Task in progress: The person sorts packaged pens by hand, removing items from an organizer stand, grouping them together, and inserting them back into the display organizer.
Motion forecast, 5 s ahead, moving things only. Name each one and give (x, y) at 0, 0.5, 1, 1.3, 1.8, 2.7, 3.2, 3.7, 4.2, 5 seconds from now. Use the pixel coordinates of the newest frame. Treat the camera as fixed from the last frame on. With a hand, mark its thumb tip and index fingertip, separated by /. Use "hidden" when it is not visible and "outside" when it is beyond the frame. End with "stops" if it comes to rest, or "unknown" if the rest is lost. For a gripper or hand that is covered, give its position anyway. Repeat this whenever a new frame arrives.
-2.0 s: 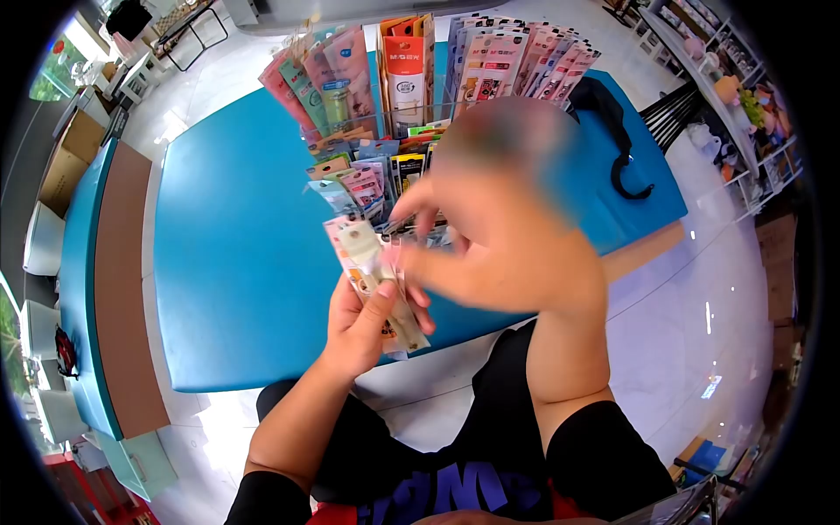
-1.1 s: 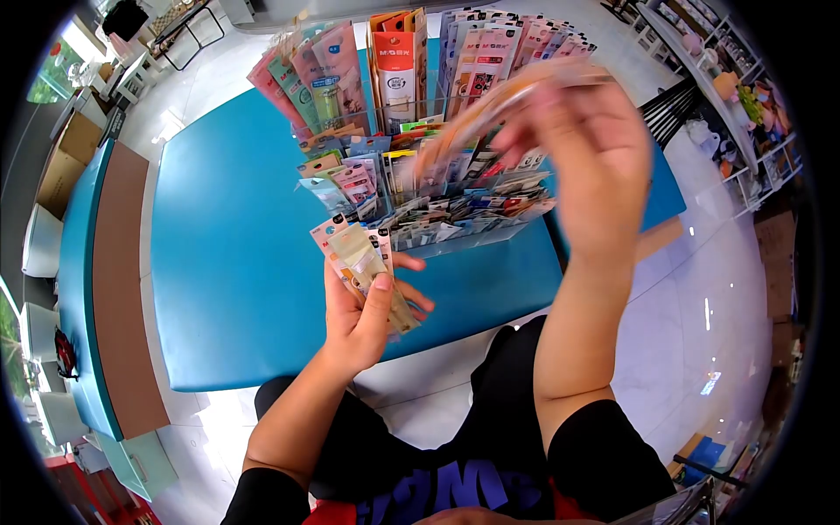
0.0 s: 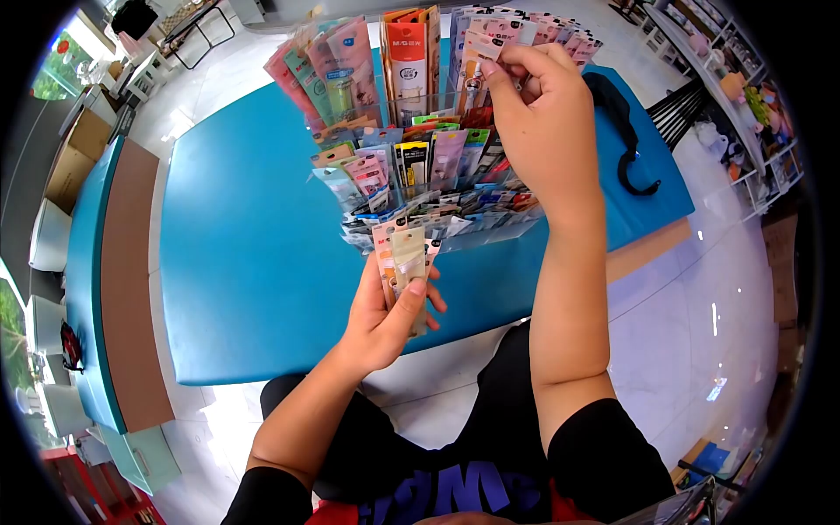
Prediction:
beige pen pack: (409, 272) (380, 267) (377, 260) (397, 266) (406, 262) (374, 252) (360, 256) (388, 249) (398, 248) (401, 252)
pink and orange pen pack: (432, 253) (410, 265) (523, 102) (574, 60) (517, 61) (493, 68) (493, 68) (493, 68) (493, 68) hidden
blue pen pack: hidden hidden hidden hidden hidden (412, 259) (483, 151) (563, 60) (538, 59) (499, 82)
pink and orange pen pack: (385, 256) (352, 248) (352, 248) (371, 251) (382, 257) (346, 234) (328, 255) (362, 249) (377, 248) (384, 253)
left hand: (418, 280)/(412, 248) (393, 272)/(393, 242) (391, 266)/(386, 241) (405, 275)/(404, 256) (411, 282)/(409, 257) (385, 259)/(383, 233) (369, 258)/(354, 232) (391, 265)/(392, 253) (399, 269)/(403, 251) (400, 272)/(408, 254)
right hand: (494, 68)/(497, 62) (414, 269)/(427, 255) (596, 73)/(568, 67) (632, 59)/(623, 41) (541, 42)/(541, 30) (414, 237)/(421, 231) (531, 95)/(515, 77) (606, 48)/(605, 28) (568, 26)/(582, 22) (501, 64)/(512, 51)

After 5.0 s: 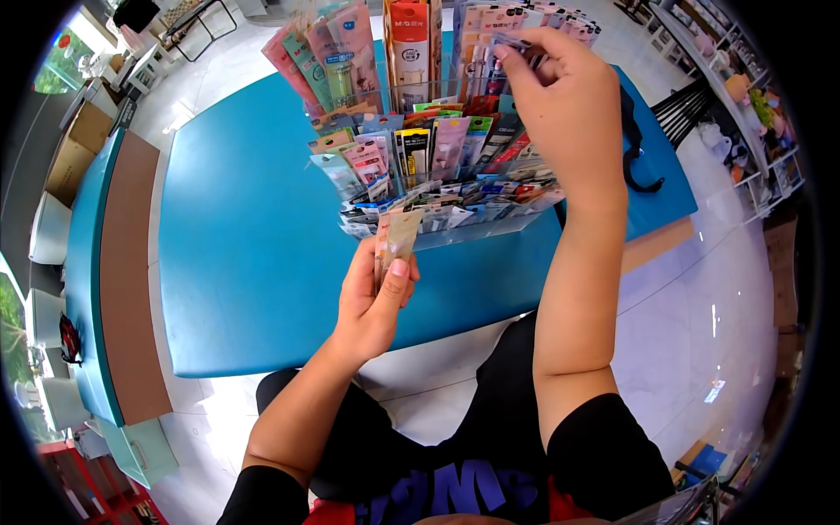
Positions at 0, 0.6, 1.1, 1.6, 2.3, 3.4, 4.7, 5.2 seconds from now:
beige pen pack: (399, 241) (376, 245) (561, 48) (546, 51) (521, 61) hidden hidden hidden
pink and orange pen pack: (382, 243) (347, 245) (363, 248) (395, 247) (379, 256) hidden hidden hidden
left hand: (399, 262)/(407, 244) (381, 255)/(381, 227) (374, 261)/(389, 233) (396, 256)/(415, 237) (391, 269)/(369, 236) (429, 281)/(444, 265) (426, 340)/(443, 320) (383, 392)/(415, 325)
right hand: (505, 51)/(515, 38) (391, 242)/(408, 229) (628, 48)/(611, 26) (576, 6)/(575, 9) (398, 250)/(402, 234) (501, 26)/(504, 26) (315, 400)/(343, 370) (323, 400)/(326, 321)

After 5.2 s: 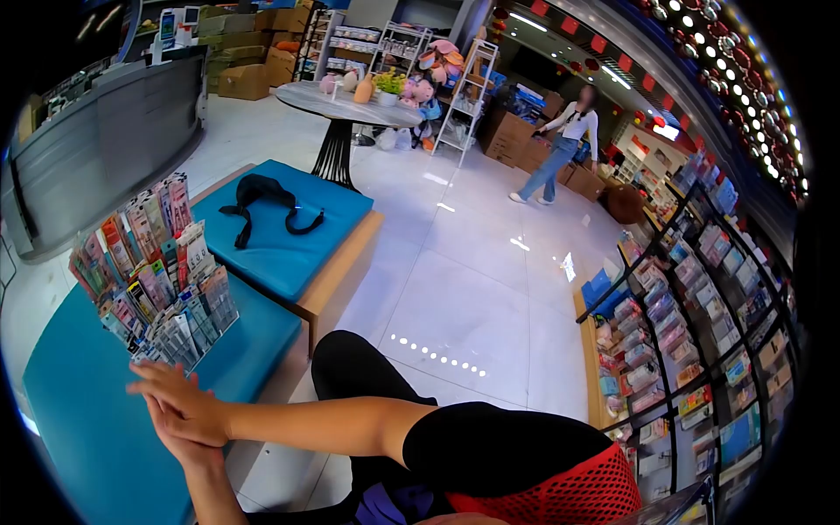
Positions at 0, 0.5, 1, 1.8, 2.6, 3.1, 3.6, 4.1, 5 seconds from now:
bunch of orange and red pen packs: (117, 245) (117, 245) (117, 245) (114, 246) (105, 230) (104, 301) (150, 351) (141, 369) (139, 396)
right hand: (157, 427)/(136, 385) (177, 405)/(162, 379) (121, 249)/(113, 224) (118, 244)/(110, 233) (99, 203)/(98, 198) (102, 260)/(96, 265) (112, 229)/(104, 225) (95, 218)/(97, 214) (126, 370)/(109, 363)

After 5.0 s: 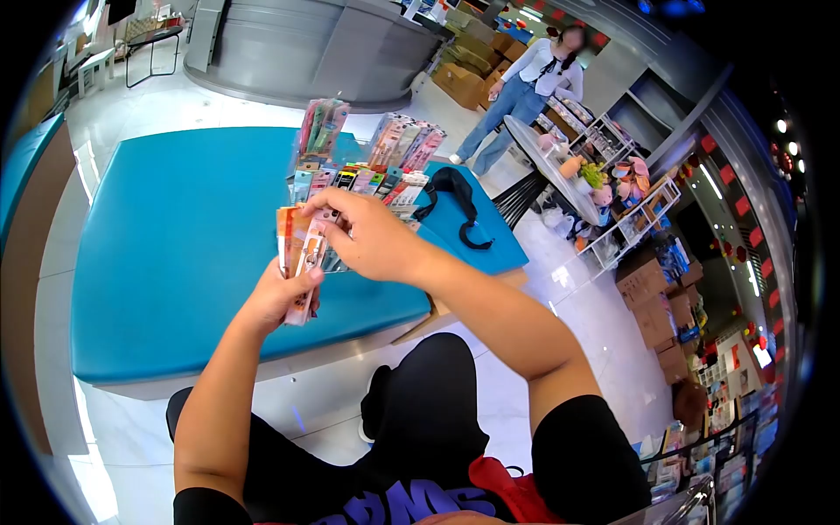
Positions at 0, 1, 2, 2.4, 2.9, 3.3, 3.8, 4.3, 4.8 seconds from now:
bunch of orange and red pen packs: (298, 256) (318, 323) (329, 359) (325, 375) (335, 389) (336, 408) (335, 405) (336, 410) (336, 395)
left hand: (322, 270)/(318, 265) (321, 349)/(316, 342) (342, 383)/(335, 374) (339, 393)/(334, 384) (325, 409)/(322, 396) (330, 424)/(327, 412) (342, 419)/(333, 408) (342, 427)/(332, 421) (348, 409)/(337, 391)
right hand: (322, 228)/(308, 209) (334, 333)/(334, 331) (350, 356)/(347, 351) (350, 368)/(346, 361) (362, 385)/(360, 381) (350, 423)/(323, 383) (344, 418)/(336, 406) (352, 423)/(351, 416) (349, 403)/(349, 396)

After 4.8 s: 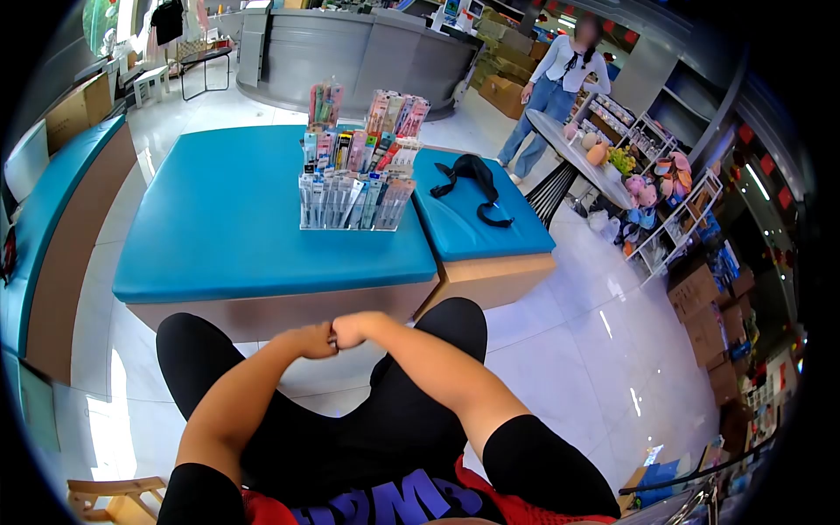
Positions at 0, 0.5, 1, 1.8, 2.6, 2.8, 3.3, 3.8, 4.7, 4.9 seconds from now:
bunch of orange and red pen packs: (331, 337) (325, 218) (310, 204) (310, 215) (315, 214) (316, 214) (319, 211) (321, 209) (323, 215) (328, 218)
left hand: (336, 347)/(332, 333) (331, 226)/(338, 226) (318, 198)/(326, 205) (310, 210)/(315, 220) (306, 205)/(314, 219) (311, 206)/(320, 217) (316, 208)/(321, 221) (327, 221)/(328, 218) (325, 228)/(323, 219) (327, 231)/(326, 231)
right hand: (340, 346)/(344, 342) (347, 207)/(347, 193) (324, 201)/(322, 200) (319, 214)/(319, 213) (332, 209)/(323, 206) (325, 213)/(318, 207) (327, 209)/(322, 205) (331, 205)/(330, 201) (328, 211)/(315, 211) (328, 209)/(312, 212)

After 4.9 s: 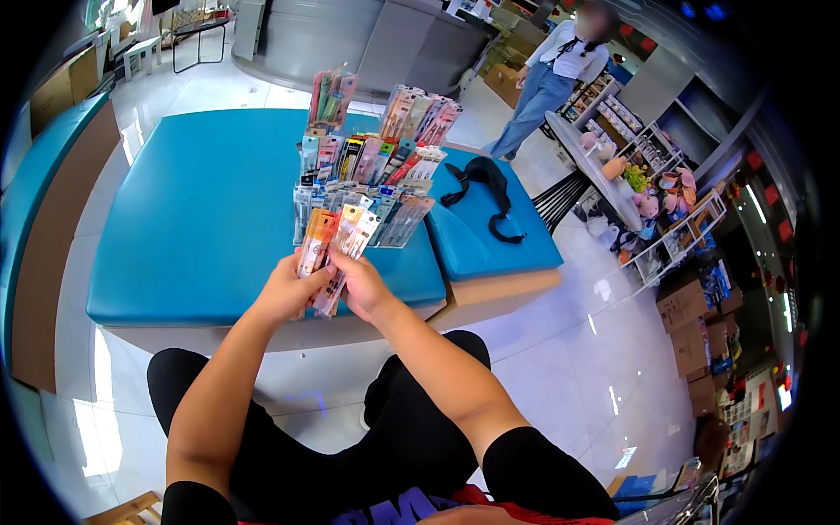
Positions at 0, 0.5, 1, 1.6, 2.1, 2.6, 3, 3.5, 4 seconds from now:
bunch of orange and red pen packs: (332, 252) (341, 253) (342, 254) (342, 255) (354, 246) (337, 258) stops
left hand: (330, 269)/(328, 265) (326, 256)/(329, 257) (325, 253)/(334, 262) (333, 261)/(338, 265) (339, 264)/(335, 264) (330, 257)/(338, 260) (328, 255)/(334, 255) (341, 270)/(341, 253) (338, 277)/(331, 261)
right hand: (333, 242)/(312, 243) (362, 228)/(347, 239) (358, 230)/(357, 243) (365, 225)/(366, 250) (374, 222)/(356, 224) (334, 250)/(336, 254) (357, 237)/(357, 243) (360, 232)/(346, 230) (351, 234)/(334, 235)

